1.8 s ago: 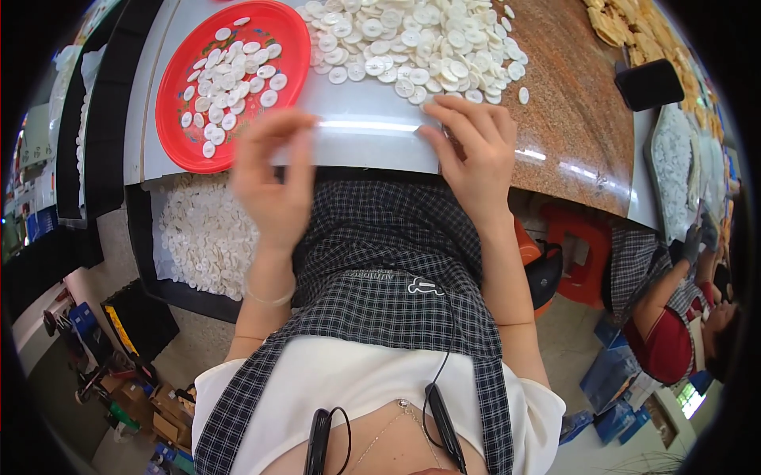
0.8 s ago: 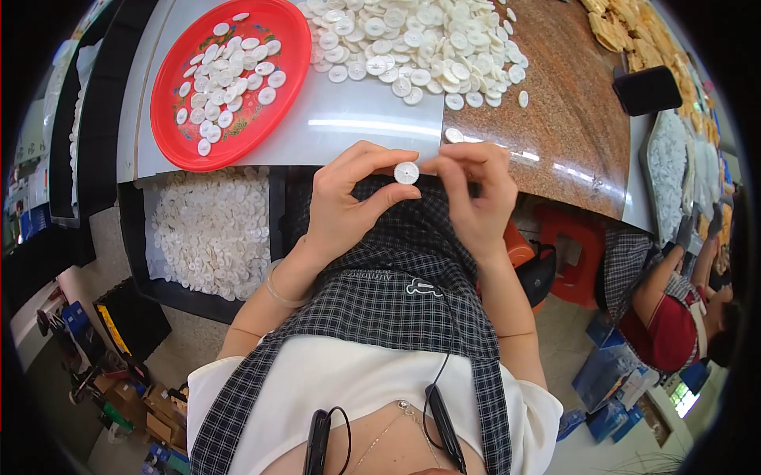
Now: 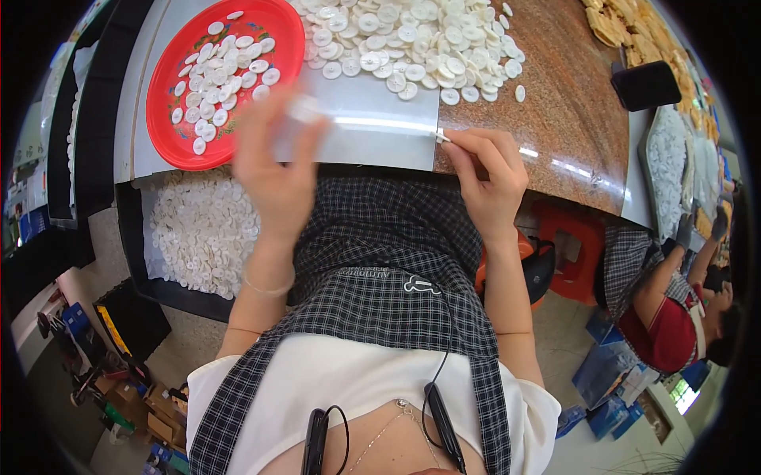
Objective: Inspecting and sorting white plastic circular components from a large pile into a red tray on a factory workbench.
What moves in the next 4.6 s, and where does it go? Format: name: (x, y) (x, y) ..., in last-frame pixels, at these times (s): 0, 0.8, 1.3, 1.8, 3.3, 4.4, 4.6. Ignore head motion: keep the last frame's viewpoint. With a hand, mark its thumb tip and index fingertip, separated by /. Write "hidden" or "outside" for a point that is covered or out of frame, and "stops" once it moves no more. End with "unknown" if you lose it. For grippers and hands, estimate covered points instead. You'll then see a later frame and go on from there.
white plastic disc: (442, 138) (377, 153) (379, 154) hidden hidden hidden hidden
white plastic disc: (408, 90) (413, 113) (416, 126) (411, 159) hidden hidden hidden
white plastic disc: (396, 82) (389, 85) (376, 91) (376, 91) (368, 138) hidden hidden
white plastic disc: hidden hidden hidden hidden hidden (442, 142) (412, 163)
left hand: (339, 128)/(321, 98) (391, 171)/(357, 103) (393, 173)/(354, 100) (388, 153)/(412, 141) (339, 123)/(383, 129) (400, 163)/(401, 132) (418, 178)/(414, 142)
right hand: (452, 146)/(454, 137) (413, 118)/(402, 93) (429, 135)/(429, 125) (403, 175)/(436, 119) (373, 155)/(389, 102) (432, 146)/(453, 126) (415, 172)/(430, 153)

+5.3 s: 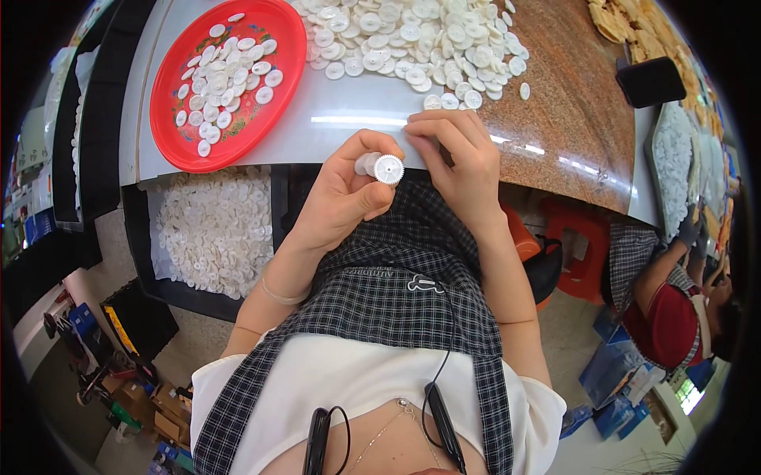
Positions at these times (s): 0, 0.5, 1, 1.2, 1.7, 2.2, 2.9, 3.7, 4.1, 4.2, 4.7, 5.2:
bunch of white plastic discs: (369, 164) (397, 174) (394, 182) (379, 176) (345, 174) (378, 194) (372, 182) (369, 181) (378, 182) (376, 191) (375, 194) (385, 179)
white plastic disc: (415, 137) (414, 151) (404, 163) (385, 149) hidden hidden hidden hidden hidden hidden hidden hidden
white plastic disc: (433, 103) (433, 103) (433, 103) (433, 103) (431, 115) (405, 169) hidden hidden hidden hidden hidden hidden
white plastic disc: hidden hidden hidden hidden hidden hidden (458, 119) (421, 131) (407, 149) (402, 157) (401, 157) hidden
white plastic disc: hidden hidden hidden hidden hidden hidden hidden hidden (465, 111) (465, 111) (464, 114) (439, 143)
left hand: (384, 190)/(397, 156) (385, 144)/(418, 150) (373, 145)/(424, 168) (361, 142)/(410, 154) (339, 126)/(374, 147) (379, 142)/(429, 178) (362, 130)/(390, 175) (379, 141)/(398, 147) (381, 143)/(411, 147) (381, 148)/(422, 155) (370, 139)/(430, 161) (384, 143)/(414, 146)
right hand: (417, 138)/(418, 130) (410, 171)/(442, 106) (402, 186)/(434, 104) (421, 136)/(441, 92) (412, 123)/(426, 98) (419, 151)/(443, 115) (460, 130)/(473, 115) (431, 146)/(438, 122) (411, 163)/(431, 114) (410, 173)/(434, 119) (465, 123)/(475, 108) (448, 144)/(448, 133)

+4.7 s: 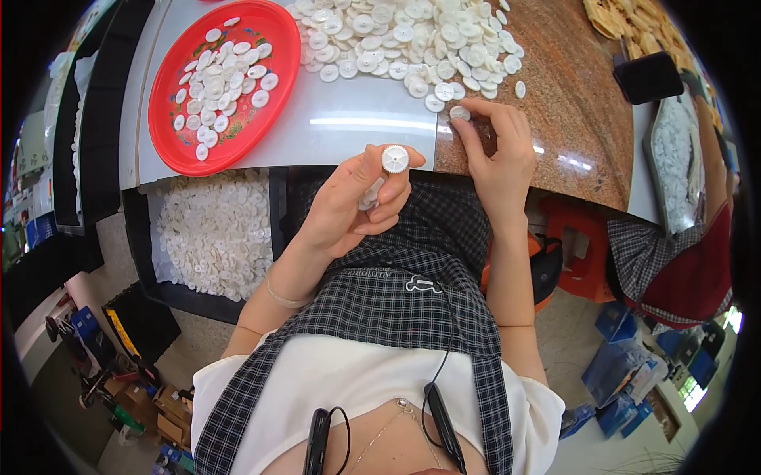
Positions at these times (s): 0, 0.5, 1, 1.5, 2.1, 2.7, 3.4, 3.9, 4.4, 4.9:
bunch of white plastic discs: (370, 195) (380, 180) (375, 172) (371, 170) (231, 132) (347, 164) (358, 172) (352, 167) (345, 163) (344, 167)
white plastic disc: (459, 114) (434, 143) (408, 162) (403, 161) (260, 99) stops
white plastic disc: hidden hidden hidden (440, 98) (439, 126) (386, 161) hidden hidden hidden hidden
white plastic disc: (434, 102) (434, 102) (434, 102) (434, 102) (434, 102) (427, 107) (392, 169) hidden hidden hidden
white plastic disc: hidden hidden hidden hidden hidden hidden (431, 120) (433, 115) (391, 148) (390, 152)
white plastic disc: hidden hidden hidden hidden hidden hidden (420, 98) (420, 98) (420, 98) (413, 116)
left hand: (364, 140)/(424, 161) (378, 143)/(408, 147) (415, 183)/(410, 148) (411, 180)/(409, 148) (278, 110)/(257, 79) (388, 175)/(385, 147) (386, 184)/(398, 155) (235, 95)/(212, 72) (405, 168)/(396, 127) (403, 173)/(396, 136)
right hand: (460, 122)/(470, 107) (443, 144)/(442, 132) (433, 144)/(450, 122) (442, 121)/(450, 105) (434, 131)/(453, 111) (424, 130)/(430, 107) (430, 131)/(438, 117) (439, 127)/(450, 108) (415, 137)/(408, 116) (420, 124)/(420, 111)

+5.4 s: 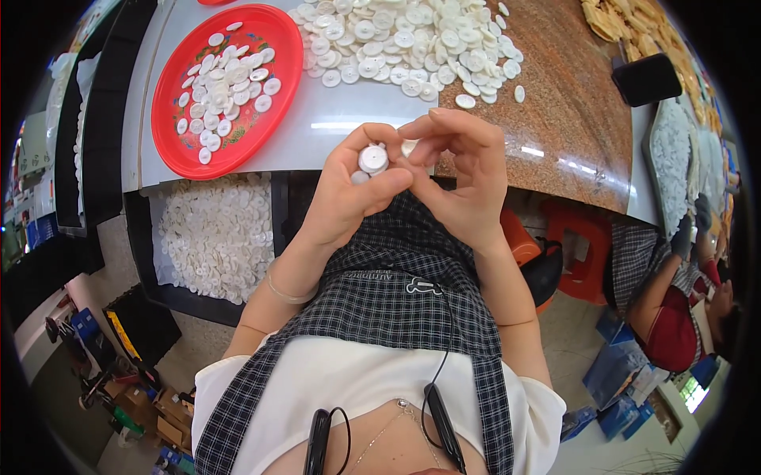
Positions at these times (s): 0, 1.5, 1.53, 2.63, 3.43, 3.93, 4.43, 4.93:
bunch of white plastic discs: (371, 163) (369, 155) (368, 153) (357, 163) (369, 171) (368, 167) (388, 190) (377, 162)
white plastic disc: (465, 101) (426, 118) (423, 117) (386, 152) hidden hidden hidden hidden
white plastic disc: (411, 88) (411, 88) (411, 88) (409, 121) (396, 160) hidden hidden hidden
white plastic disc: hidden hidden hidden (468, 100) (451, 115) (440, 124) (417, 164) hidden
white plastic disc: hidden hidden hidden hidden hidden (445, 89) (445, 89) (431, 99)
left hand: (401, 169)/(401, 143) (393, 165)/(392, 133) (386, 156)/(387, 127) (391, 171)/(392, 140) (368, 140)/(391, 151) (355, 127)/(393, 132) (396, 149)/(432, 162) (382, 144)/(407, 145)
right hand: (405, 164)/(430, 115) (428, 131)/(429, 113) (426, 133)/(428, 117) (417, 133)/(419, 126) (427, 139)/(445, 110) (438, 133)/(450, 108) (412, 171)/(459, 118) (446, 113)/(450, 93)

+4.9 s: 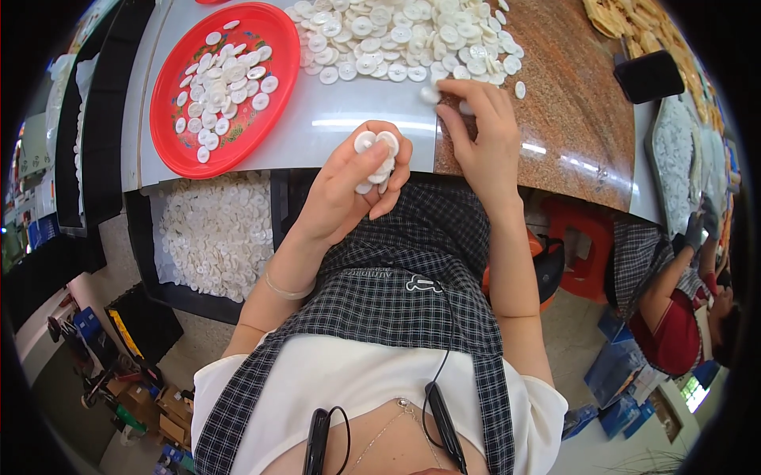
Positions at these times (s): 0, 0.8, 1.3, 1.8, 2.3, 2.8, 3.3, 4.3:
bunch of white plastic discs: (376, 159) (321, 153) (369, 198) (360, 216) (341, 198) (323, 181) (351, 204) (370, 203)
white plastic disc: (466, 107) (477, 145) (450, 153) (395, 185) (361, 164) hidden hidden hidden
white plastic disc: hidden (376, 151) (376, 151) (376, 151) (376, 151) (380, 148) (376, 171) hidden
white plastic disc: (430, 95) (400, 106) (400, 106) (400, 106) (400, 106) (400, 106) (400, 106) (398, 158)
left hand: (380, 141)/(406, 141) (300, 110)/(320, 143) (375, 149)/(403, 152) (370, 165)/(416, 187) (338, 141)/(382, 174) (310, 134)/(349, 129) (350, 148)/(403, 175) (370, 143)/(419, 159)
right hand: (445, 109)/(450, 89) (498, 118)/(497, 107) (438, 170)/(460, 118) (385, 209)/(404, 131) (416, 150)/(417, 121) (380, 170)/(385, 134) (409, 149)/(419, 112) (387, 182)/(423, 96)

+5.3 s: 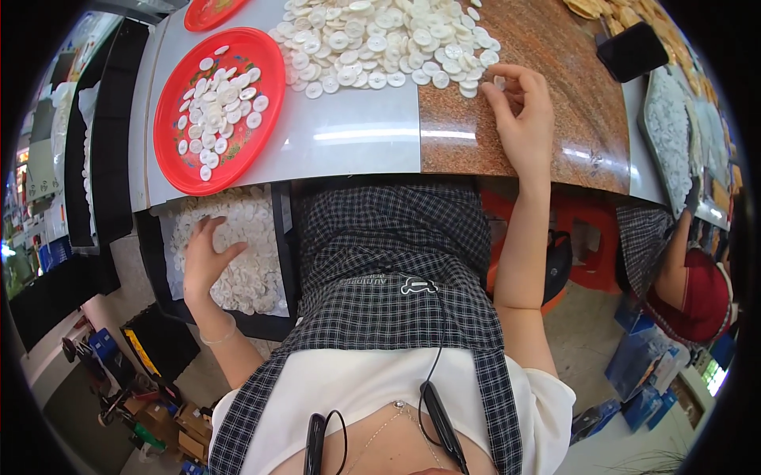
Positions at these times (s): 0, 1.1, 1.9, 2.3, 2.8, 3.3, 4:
white plastic disc: hidden (411, 152) (354, 178) (343, 177) (357, 171) (361, 172) (221, 166)
white plastic disc: hidden hidden (401, 117) (425, 120) stops
left hand: (237, 245)/(219, 220) (393, 171)/(408, 151) (353, 178)/(381, 126) (354, 173)/(376, 160) (318, 149)/(388, 149) (312, 150)/(397, 151) (195, 168)/(226, 136)
right hand: (489, 86)/(496, 71) (415, 163)/(422, 121) (408, 132)/(406, 113) (423, 133)/(431, 118) unknown

